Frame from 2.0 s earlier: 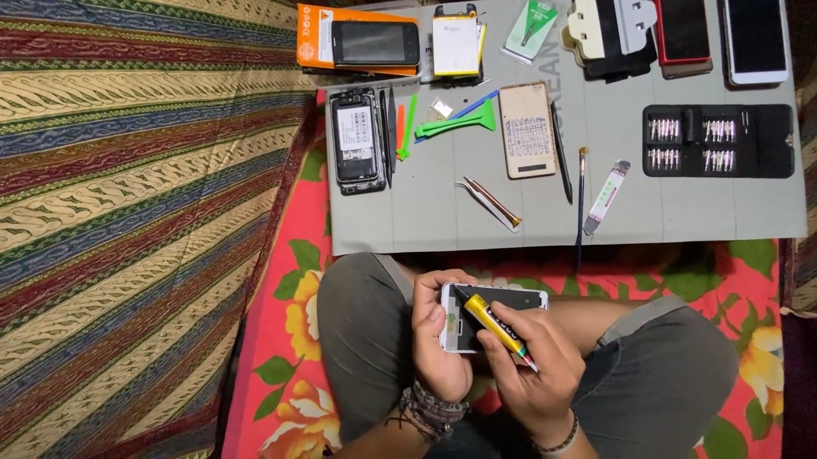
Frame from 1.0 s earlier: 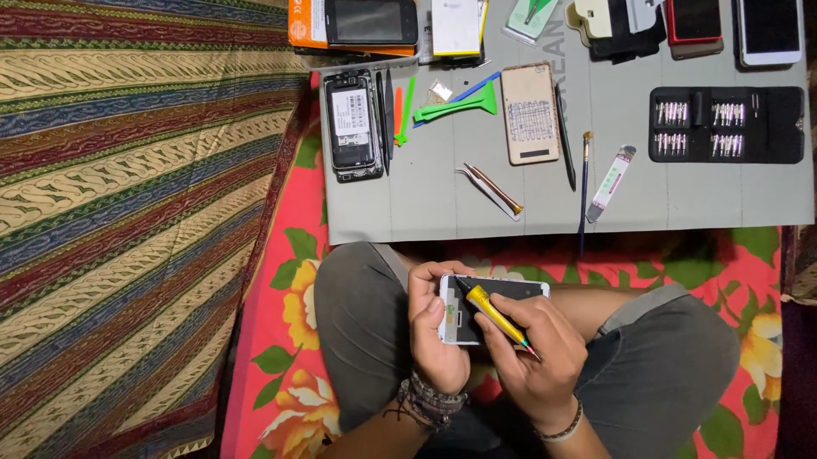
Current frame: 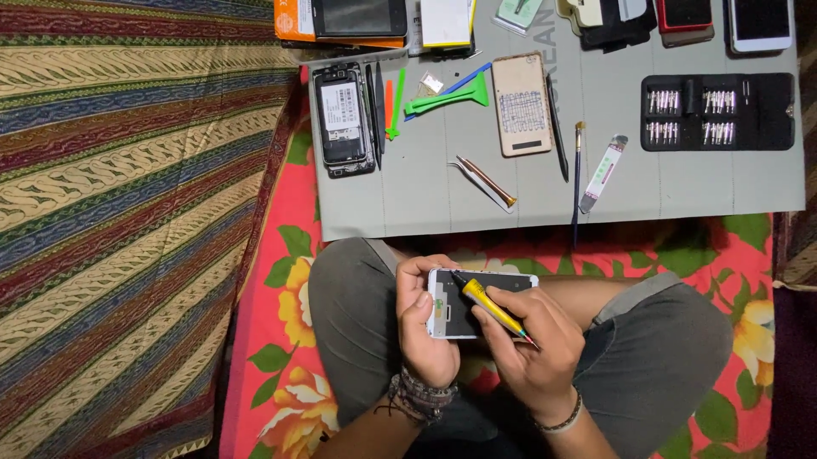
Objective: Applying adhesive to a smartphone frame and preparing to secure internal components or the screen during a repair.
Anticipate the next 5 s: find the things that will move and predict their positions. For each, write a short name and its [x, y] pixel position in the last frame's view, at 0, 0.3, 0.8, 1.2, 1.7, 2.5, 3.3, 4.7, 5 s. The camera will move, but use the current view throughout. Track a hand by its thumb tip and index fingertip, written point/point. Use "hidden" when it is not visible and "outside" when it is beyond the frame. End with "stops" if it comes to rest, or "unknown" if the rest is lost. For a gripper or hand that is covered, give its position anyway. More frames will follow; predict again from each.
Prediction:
white smartphone frame: [483, 306] [479, 306] [475, 305] [471, 305] [467, 305] [461, 305] [453, 305] [441, 303] [440, 302]
yellow adhesive tube: [493, 310] [494, 308] [496, 309] [498, 309] [501, 309] [506, 308] [511, 309] [526, 307] [529, 306]
left hand: [428, 304]/[438, 266] [425, 303]/[435, 266] [420, 304]/[430, 267] [416, 303]/[426, 267] [414, 305]/[424, 267] [406, 304]/[414, 268] [396, 304]/[405, 268] [382, 301]/[393, 266] [379, 302]/[393, 266]
right hand: [477, 314]/[493, 294] [478, 313]/[492, 294] [481, 312]/[495, 293] [484, 311]/[498, 292] [486, 312]/[500, 294] [492, 311]/[505, 294] [495, 311]/[508, 294] [509, 309]/[524, 294] [514, 309]/[526, 293]

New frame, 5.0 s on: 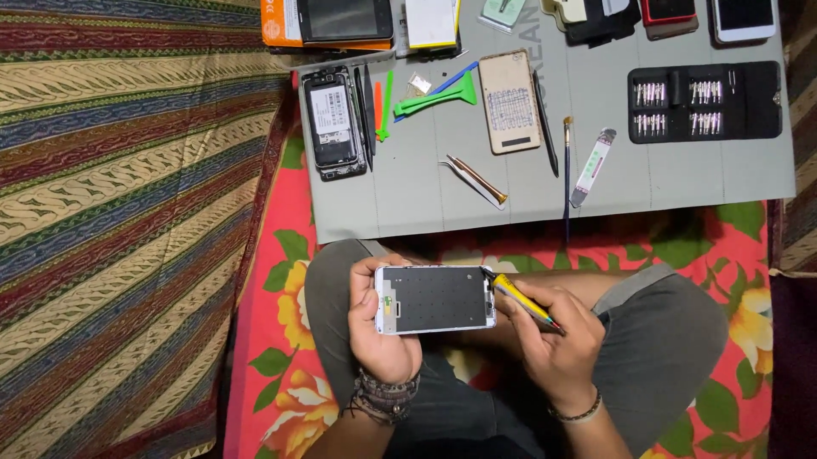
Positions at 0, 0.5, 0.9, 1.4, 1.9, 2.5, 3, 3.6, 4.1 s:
white smartphone frame: [435, 300] [433, 299] [435, 300] [459, 309] stops
yellow adhesive tube: [523, 301] [526, 300] [537, 304] [468, 313] [465, 313] [465, 311] [469, 312] [475, 310] [481, 310]
left hand: [375, 302]/[387, 265] [371, 300]/[383, 265] [375, 300]/[387, 265] [404, 312]/[411, 274] [410, 316]/[419, 277] [408, 315]/[417, 276] stops
right hand: [509, 304]/[520, 288] [513, 303]/[524, 287] [520, 308]/[531, 289] [453, 319]/[463, 297] [449, 318]/[460, 295] [451, 316]/[461, 297] [455, 315]/[465, 297] [461, 314]/[471, 296] [469, 312]/[478, 296]

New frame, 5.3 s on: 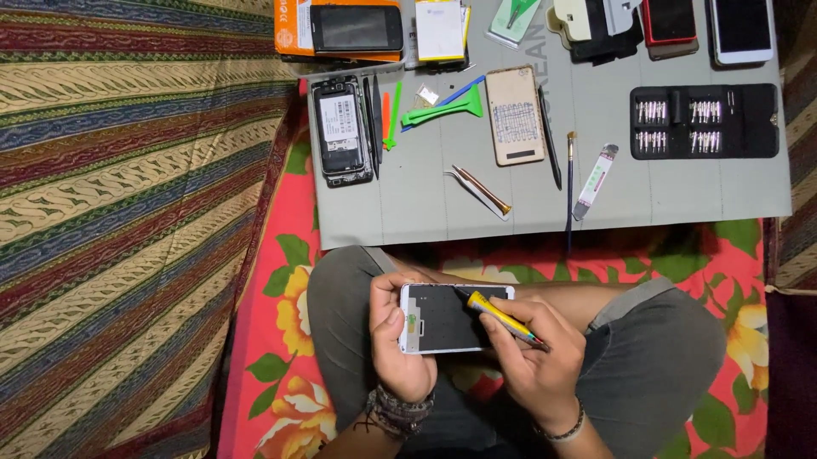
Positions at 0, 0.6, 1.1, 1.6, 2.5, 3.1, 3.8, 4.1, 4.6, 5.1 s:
white smartphone frame: [457, 317] [450, 317] [447, 316] [445, 316] [439, 314] [436, 313] stops
yellow adhesive tube: [500, 317] [505, 316] [508, 316] [512, 314] [520, 312] [525, 311] [524, 310] [526, 311] [527, 311] [586, 293]
left hand: [401, 320]/[410, 281] [396, 318]/[405, 281] [391, 318]/[401, 281] [389, 317]/[400, 282] [381, 315]/[392, 278] [376, 313]/[387, 278] [377, 314]/[386, 279] [377, 313]/[388, 278] [381, 314]/[391, 278] [372, 295]/[388, 268]
right hand: [488, 320]/[495, 304] [493, 318]/[498, 304] [496, 318]/[504, 305] [499, 315]/[508, 303] [506, 314]/[515, 301] [513, 313]/[520, 299] [512, 313]/[521, 299] [514, 314]/[522, 299] [511, 316]/[520, 296] [575, 296]/[579, 278]

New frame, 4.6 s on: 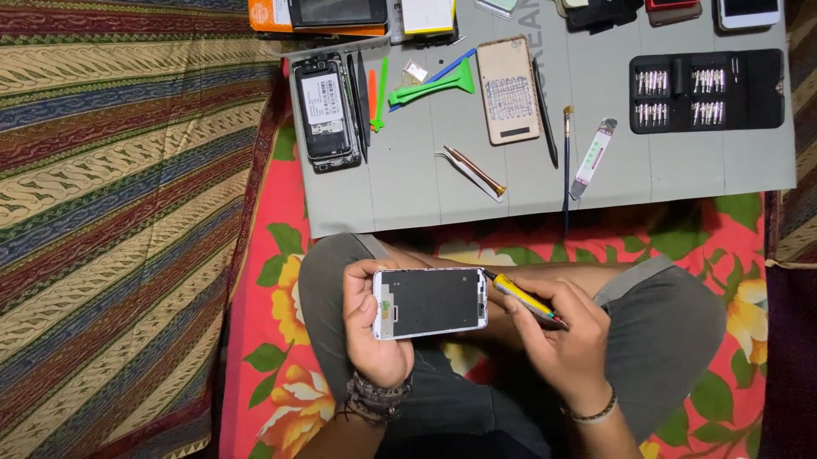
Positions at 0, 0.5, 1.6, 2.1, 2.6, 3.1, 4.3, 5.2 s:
white smartphone frame: [429, 302] [429, 297] [510, 306] [491, 326] [471, 308] [457, 303] [459, 302] [466, 302]
yellow adhesive tube: [525, 298] [586, 278] [608, 264] [567, 263] [550, 267] [526, 285] [514, 282] [517, 282]
left hand: [373, 306]/[382, 268] [364, 286]/[380, 258] [431, 312]/[465, 310] [449, 303]/[496, 293] [430, 291]/[485, 272] [421, 294]/[457, 272] [430, 298]/[454, 272] [439, 296]/[463, 281]
right hand: [508, 304]/[517, 283] [574, 282]/[578, 263] [608, 275]/[613, 249] [567, 272]/[565, 246] [544, 283]/[557, 257] [514, 290]/[528, 271] [499, 288]/[517, 270] [503, 282]/[519, 270]

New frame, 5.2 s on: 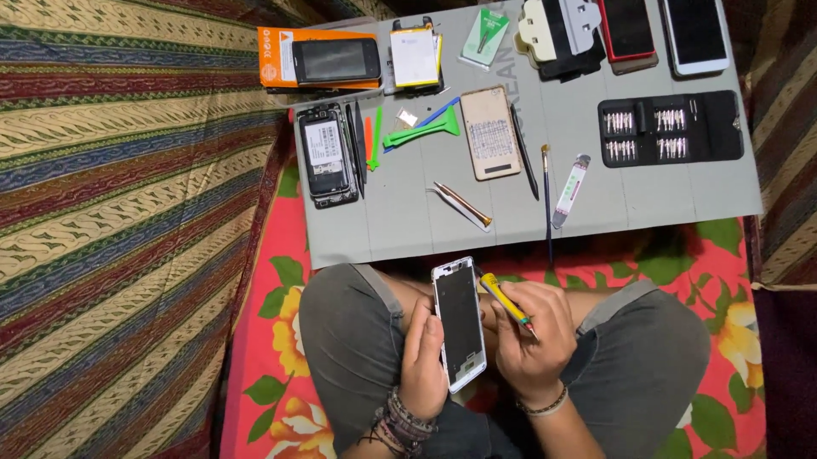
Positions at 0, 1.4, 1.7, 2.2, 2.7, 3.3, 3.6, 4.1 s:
white smartphone frame: [460, 323] [452, 315] [448, 312] [444, 310] [441, 307] [432, 302] [426, 298] [416, 293]
yellow adhesive tube: [504, 301] [501, 306] [497, 308] [495, 313] [490, 321] [488, 338] [487, 342] [482, 349]
left hand: [434, 317]/[456, 303] [429, 314]/[450, 297] [425, 310]/[446, 294] [421, 308]/[442, 291] [416, 305]/[438, 289] [411, 301]/[429, 280] [403, 297]/[422, 270] [390, 293]/[411, 268]
right hand: [492, 302]/[505, 289] [487, 307]/[502, 296] [485, 309]/[498, 297] [482, 313]/[493, 300] [477, 318]/[489, 308] [476, 336]/[485, 325] [474, 340]/[484, 330] [469, 347]/[479, 337]

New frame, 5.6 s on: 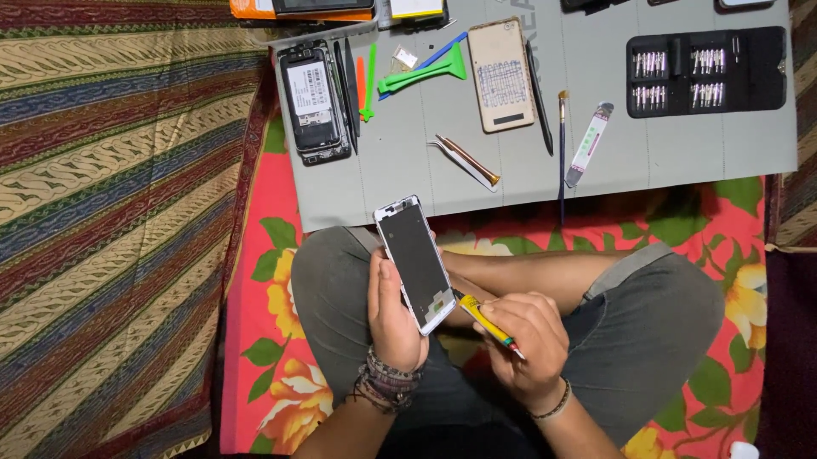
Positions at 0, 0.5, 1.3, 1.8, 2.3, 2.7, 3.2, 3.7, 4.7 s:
white smartphone frame: [416, 264] [424, 272] [443, 290] [454, 300] [464, 308] [469, 313] [468, 316] [467, 317] [447, 284]
yellow adhesive tube: [486, 323] [491, 319] [501, 311] [509, 305] [519, 292] [525, 289] [526, 287] [524, 286] [505, 299]
left hand: [386, 263]/[412, 239] [396, 271]/[421, 248] [420, 289]/[441, 271] [430, 296]/[453, 278] [442, 304]/[465, 288] [449, 311]/[469, 291] [450, 313]/[470, 294] [448, 314]/[469, 293] [424, 283]/[447, 266]
right hand: [471, 322]/[484, 312] [474, 319]/[486, 306] [487, 310]/[499, 300] [495, 304]/[508, 294] [503, 292]/[519, 283] [511, 289]/[524, 278] [513, 286]/[526, 277] [510, 285]/[524, 276] [492, 298]/[504, 288]

